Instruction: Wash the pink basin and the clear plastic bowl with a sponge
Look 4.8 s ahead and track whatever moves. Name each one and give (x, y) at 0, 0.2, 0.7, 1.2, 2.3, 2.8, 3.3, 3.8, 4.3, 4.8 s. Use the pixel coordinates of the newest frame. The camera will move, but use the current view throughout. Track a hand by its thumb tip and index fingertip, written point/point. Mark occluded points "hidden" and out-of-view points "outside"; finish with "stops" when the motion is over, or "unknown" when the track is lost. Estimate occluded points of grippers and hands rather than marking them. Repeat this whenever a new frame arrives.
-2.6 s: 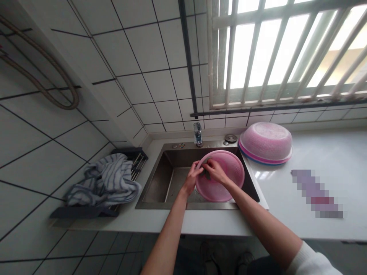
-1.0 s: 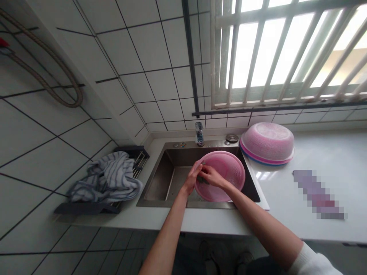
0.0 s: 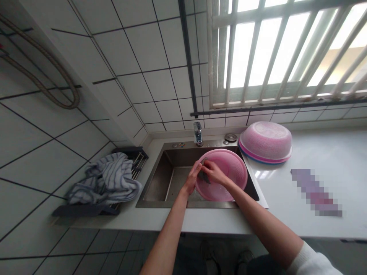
green sponge: (205, 174) (198, 176) (204, 177) (206, 171) (202, 171) (200, 169) (199, 179) (203, 176) (206, 172) (200, 178)

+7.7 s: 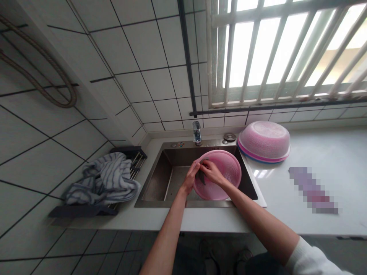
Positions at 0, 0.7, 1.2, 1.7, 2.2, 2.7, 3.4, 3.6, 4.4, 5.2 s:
pink plastic basin: (217, 175) (216, 175) (218, 175) (218, 174) (217, 173) (220, 173) (218, 175) (217, 174) (215, 171) (209, 169)
green sponge: (201, 176) (200, 179) (203, 174) (205, 170) (200, 176) (204, 171) (203, 175) (204, 173) (206, 169) (204, 166)
right hand: (198, 165)/(199, 169) (195, 171)/(196, 174) (200, 164)/(200, 167) (203, 159)/(204, 163) (195, 175)/(195, 177) (200, 163)/(201, 167) (200, 165)/(200, 168) (203, 162)/(203, 164) (206, 165)/(204, 162) (209, 167)/(203, 160)

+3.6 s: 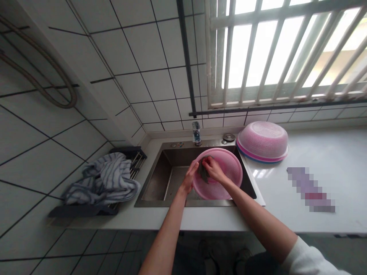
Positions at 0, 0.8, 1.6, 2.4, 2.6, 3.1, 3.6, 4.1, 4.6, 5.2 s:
pink plastic basin: (217, 173) (215, 171) (209, 169) (211, 170) (209, 169) (210, 170) (210, 170) (206, 167) (211, 170) (214, 172)
green sponge: (204, 173) (206, 169) (204, 166) (201, 169) (202, 168) (196, 170) (196, 171) (202, 176) (209, 165) (206, 161)
left hand: (199, 163)/(200, 159) (195, 161)/(196, 158) (190, 160)/(194, 158) (191, 161)/(192, 159) (189, 160)/(193, 159) (192, 161)/(193, 157) (191, 161)/(192, 159) (188, 160)/(190, 158) (193, 161)/(194, 159) (196, 161)/(198, 159)
right hand: (203, 162)/(203, 164) (206, 164)/(204, 162) (209, 167)/(203, 160) (203, 172)/(198, 173) (207, 169)/(202, 163) (201, 171)/(196, 172) (199, 175)/(195, 177) (207, 176)/(205, 176) (214, 165)/(211, 164) (211, 162)/(208, 159)

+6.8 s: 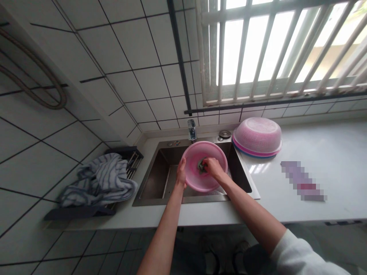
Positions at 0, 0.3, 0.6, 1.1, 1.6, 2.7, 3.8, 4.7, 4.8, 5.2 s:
pink plastic basin: (205, 167) (202, 169) (197, 177) (200, 179) (200, 181) (201, 181) (200, 177) stops
green sponge: (201, 166) (197, 164) (202, 155) (197, 160) (194, 160) (194, 161) (202, 156) (205, 156) stops
left hand: (185, 158)/(189, 156) (189, 159)/(188, 157) (195, 165)/(192, 159) (193, 164)/(196, 158) (193, 162)/(194, 163) (191, 163)/(193, 162) (187, 162)/(188, 161) stops
right hand: (207, 168)/(203, 167) (199, 164)/(197, 164) (203, 159)/(201, 156) (201, 163)/(196, 159) (198, 162)/(194, 160) (197, 163)/(194, 160) (203, 158)/(199, 157) (207, 156)/(203, 157) stops

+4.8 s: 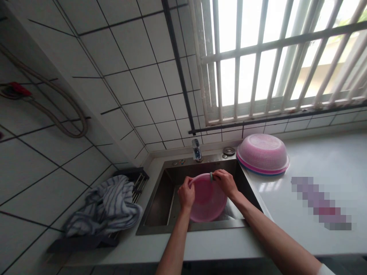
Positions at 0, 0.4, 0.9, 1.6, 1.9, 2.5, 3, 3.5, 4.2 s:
right hand: (214, 176)/(211, 176) (215, 174)/(212, 175) (212, 177)/(209, 176) (208, 180)/(204, 179) (214, 175)/(211, 174) (210, 178)/(207, 177) (219, 173)/(215, 170) (211, 177)/(207, 176) (212, 177)/(209, 174)

